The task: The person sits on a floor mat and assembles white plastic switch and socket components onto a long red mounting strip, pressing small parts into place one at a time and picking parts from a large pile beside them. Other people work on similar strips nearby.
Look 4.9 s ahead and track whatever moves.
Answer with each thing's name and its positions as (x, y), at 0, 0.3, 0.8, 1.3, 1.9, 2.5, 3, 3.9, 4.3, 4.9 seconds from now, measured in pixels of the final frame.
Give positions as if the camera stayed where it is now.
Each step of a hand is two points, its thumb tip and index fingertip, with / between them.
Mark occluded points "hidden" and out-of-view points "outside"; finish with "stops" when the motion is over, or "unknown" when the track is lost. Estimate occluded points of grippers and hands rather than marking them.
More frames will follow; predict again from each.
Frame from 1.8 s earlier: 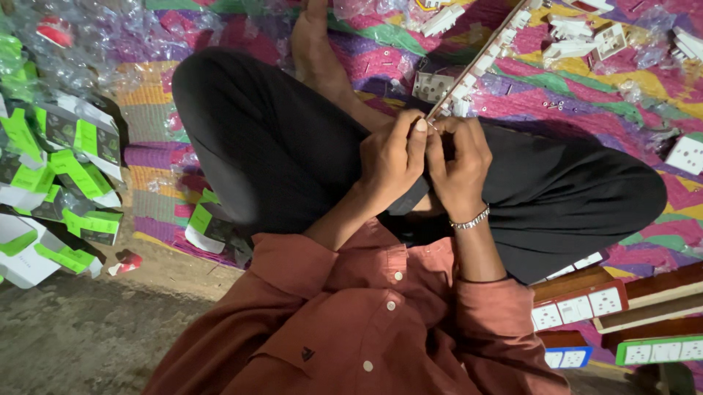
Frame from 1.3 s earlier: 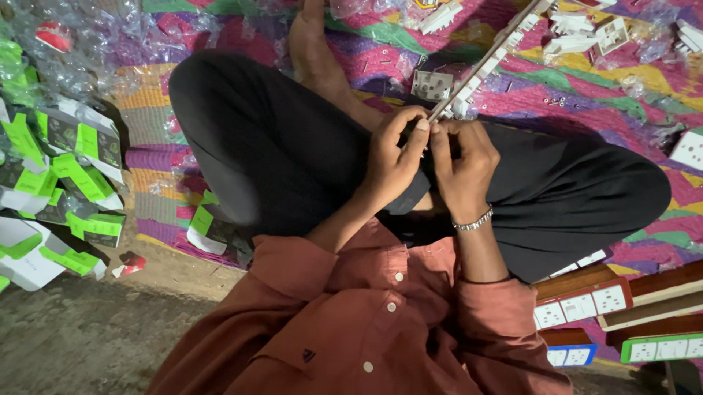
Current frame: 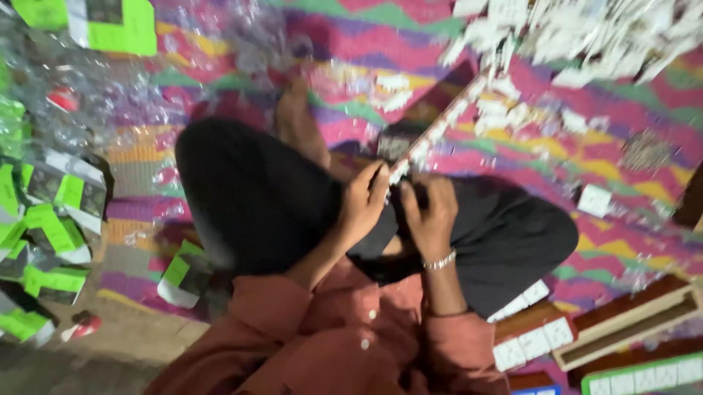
long red mounting strip with white switches: (431, 135) (424, 140) (420, 135) (419, 130) (413, 130) (416, 130) (414, 129) (407, 128) stops
left hand: (387, 172)/(390, 168) (380, 171)/(386, 167) (370, 167)/(377, 169) (366, 163)/(373, 166) (362, 164)/(366, 162) (368, 164)/(374, 162) (367, 164)/(372, 159) (358, 163)/(362, 160) stops
right hand: (403, 186)/(413, 179) (396, 185)/(402, 178) (386, 180)/(391, 177) (382, 180)/(388, 175) (378, 175)/(385, 174) (381, 177)/(385, 172) (378, 175)/(381, 172) (372, 175)/(378, 174) (375, 171)/(382, 175) (370, 175)/(375, 174)

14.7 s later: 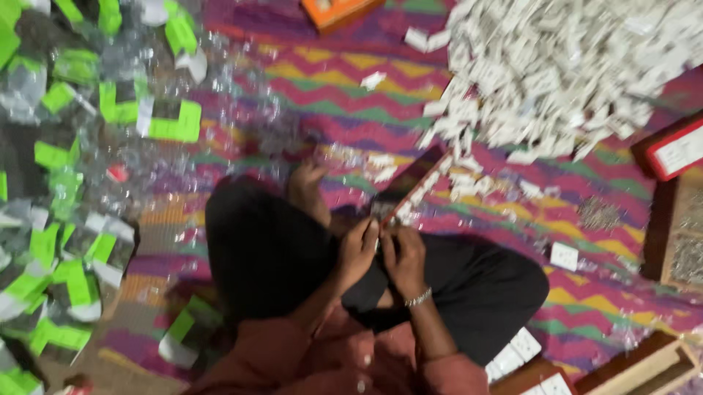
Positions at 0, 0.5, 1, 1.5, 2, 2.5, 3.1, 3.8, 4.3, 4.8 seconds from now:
left hand: (374, 224)/(377, 232) (375, 228)/(377, 233) (374, 229)/(376, 228) (374, 229)/(374, 234) (375, 234)/(379, 231) (379, 223)/(384, 230) (380, 225)/(382, 232) (382, 220)/(384, 223) (387, 223)/(385, 216) (380, 232)/(386, 223)

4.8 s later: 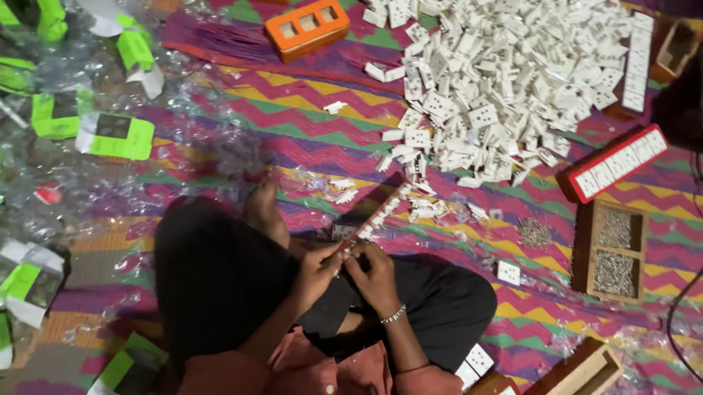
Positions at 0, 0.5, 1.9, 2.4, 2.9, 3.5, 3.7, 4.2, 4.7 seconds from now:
long red mounting strip with white switches: (370, 227) (359, 248) (369, 275) (381, 242) (373, 238) (346, 218) (333, 224) stops
left hand: (343, 255)/(349, 245) (325, 282)/(331, 265) (361, 268)/(373, 262) (368, 253)/(378, 244) (377, 253)/(384, 240) (330, 267)/(341, 243) (331, 276)/(334, 242) (316, 278)/(318, 255) (308, 267)/(303, 260)
right hand: (347, 257)/(353, 255) (341, 272)/(345, 270) (391, 272)/(386, 269) (407, 243)/(404, 241) unknown

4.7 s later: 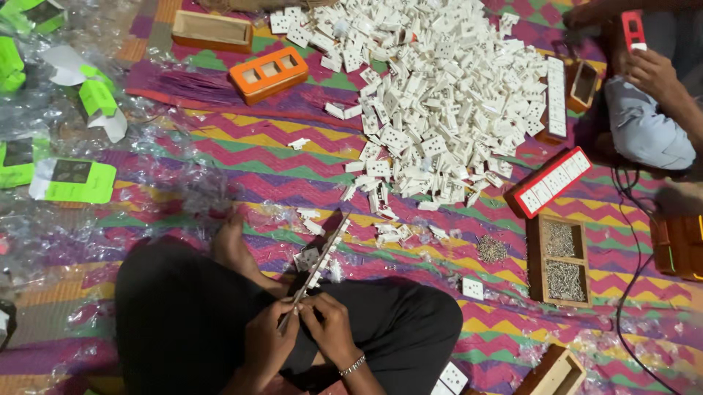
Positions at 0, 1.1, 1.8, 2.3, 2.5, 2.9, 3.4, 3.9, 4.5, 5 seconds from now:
long red mounting strip with white switches: (316, 269) (309, 264) (309, 259) (312, 253) (312, 254) (310, 255) (306, 261) (303, 264) (300, 269) (300, 270)
left hand: (296, 311)/(290, 304) (285, 312)/(282, 298) (283, 310)/(285, 303) stops
right hand: (302, 307)/(302, 302) (294, 308)/(297, 306) (293, 306)/(296, 302) (294, 308)/(296, 304) (293, 308)/(294, 305) (292, 310)/(295, 306) (292, 311)/(294, 308) (290, 310)/(292, 303) stops

